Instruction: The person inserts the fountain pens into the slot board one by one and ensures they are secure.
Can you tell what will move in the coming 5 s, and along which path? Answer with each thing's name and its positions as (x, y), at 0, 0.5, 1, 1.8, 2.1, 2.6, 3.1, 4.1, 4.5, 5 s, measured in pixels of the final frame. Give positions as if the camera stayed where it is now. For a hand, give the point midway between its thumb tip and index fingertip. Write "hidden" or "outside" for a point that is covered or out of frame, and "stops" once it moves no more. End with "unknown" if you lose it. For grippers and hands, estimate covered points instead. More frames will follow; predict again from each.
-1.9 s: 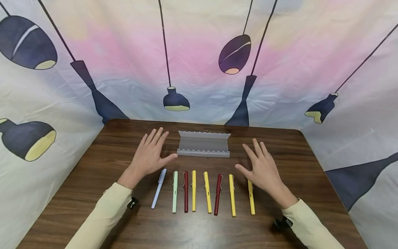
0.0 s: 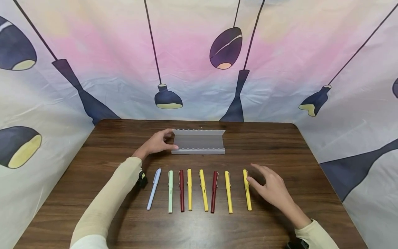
yellow fountain pen: (248, 190) (248, 190) (248, 190) (245, 189) (245, 189) (246, 189) (250, 178) (240, 151) (231, 138) (224, 130)
right hand: (245, 172) (244, 172) (241, 172) (238, 174) (237, 174) (237, 173) (241, 162) (232, 136) (225, 124) (220, 117)

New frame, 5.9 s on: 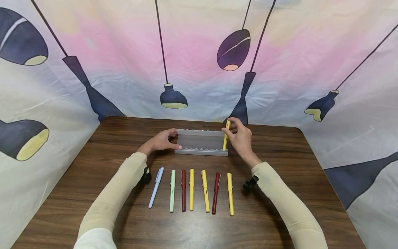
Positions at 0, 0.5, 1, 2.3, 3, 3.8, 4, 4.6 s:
right hand: (220, 124) (220, 127) (221, 127) (224, 125) (226, 141) (228, 172) (227, 175) (223, 178)

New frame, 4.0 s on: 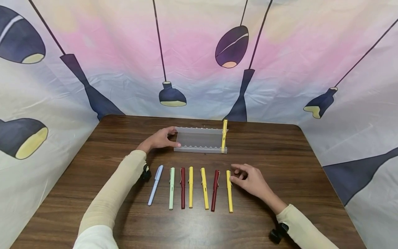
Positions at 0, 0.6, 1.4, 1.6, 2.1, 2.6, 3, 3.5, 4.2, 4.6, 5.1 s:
yellow fountain pen: (229, 191) (228, 191) (228, 191) (229, 191) (231, 190) (232, 188) (233, 188) (235, 175) (230, 153) (227, 139) (223, 132)
right hand: (226, 173) (222, 175) (217, 176) (217, 177) (217, 177) (217, 178) (220, 179) (224, 167) (224, 145) (224, 132) (220, 126)

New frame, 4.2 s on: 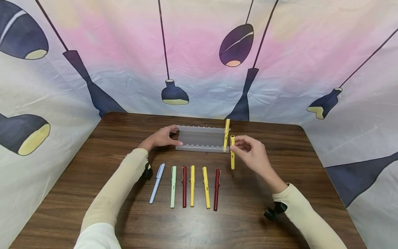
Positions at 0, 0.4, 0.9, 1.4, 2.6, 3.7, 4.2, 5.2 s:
yellow fountain pen: (233, 152) (230, 138) (226, 132) (224, 133) stops
right hand: (227, 144) (227, 131) (223, 125) (221, 126) (218, 127) (216, 122) (218, 121) (216, 148)

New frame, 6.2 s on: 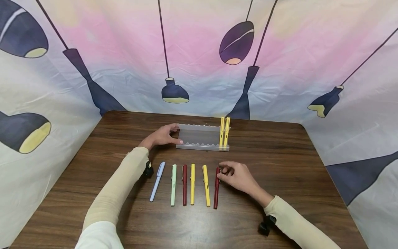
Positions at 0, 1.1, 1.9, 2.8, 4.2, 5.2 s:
dark red fountain pen: (217, 188) (215, 188) (214, 187) (222, 188) (222, 174) (223, 153)
right hand: (214, 172) (209, 173) (208, 173) (210, 172) (213, 157) (216, 139)

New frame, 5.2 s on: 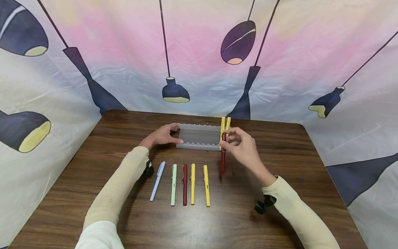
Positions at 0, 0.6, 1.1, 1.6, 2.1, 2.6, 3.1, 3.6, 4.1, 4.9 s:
dark red fountain pen: (223, 154) (221, 137) (222, 129) (221, 127) (219, 129) (218, 131) stops
right hand: (217, 139) (217, 124) (219, 116) (217, 115) (215, 118) stops

